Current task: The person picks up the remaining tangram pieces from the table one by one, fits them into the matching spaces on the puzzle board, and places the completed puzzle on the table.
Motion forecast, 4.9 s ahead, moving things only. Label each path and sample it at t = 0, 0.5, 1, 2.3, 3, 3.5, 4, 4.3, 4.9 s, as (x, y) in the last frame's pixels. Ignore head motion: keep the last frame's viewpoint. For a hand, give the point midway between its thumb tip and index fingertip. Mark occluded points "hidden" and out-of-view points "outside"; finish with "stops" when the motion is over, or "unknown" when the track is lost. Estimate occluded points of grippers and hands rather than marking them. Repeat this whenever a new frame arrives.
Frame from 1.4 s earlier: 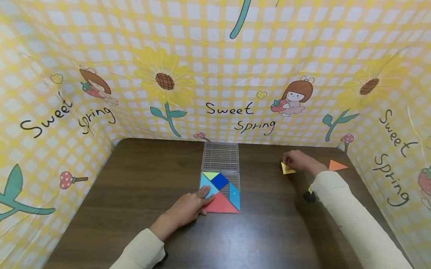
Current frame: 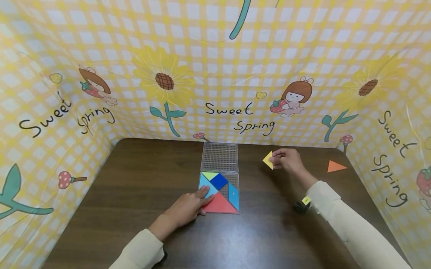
small yellow triangle tangram piece: (269, 160) (263, 161) (257, 161) (237, 171) (227, 183) (224, 191) stops
right hand: (262, 157) (257, 157) (250, 157) (231, 164) (221, 178) (218, 185) stops

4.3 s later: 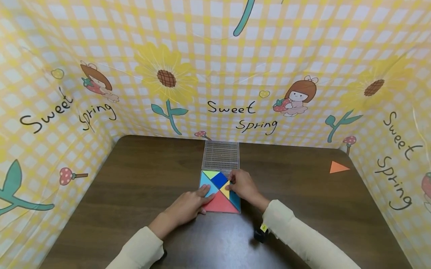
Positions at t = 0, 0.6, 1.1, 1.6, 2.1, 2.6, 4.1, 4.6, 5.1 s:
orange triangle tangram piece: (338, 167) (338, 167) (338, 167) (338, 167) (338, 167) hidden (335, 171) (327, 168) (316, 160)
right hand: (220, 183) (219, 182) (219, 182) (219, 182) (247, 164) (300, 156) (327, 167) (317, 164) (305, 157)

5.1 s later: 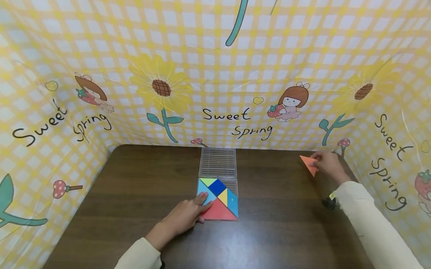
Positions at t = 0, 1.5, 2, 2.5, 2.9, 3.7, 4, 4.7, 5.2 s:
orange triangle tangram piece: (311, 164) (269, 158) (253, 161) (242, 166) (233, 174) (229, 182) stops
right hand: (301, 161) (261, 155) (247, 157) (237, 162) (228, 170) (223, 178) stops

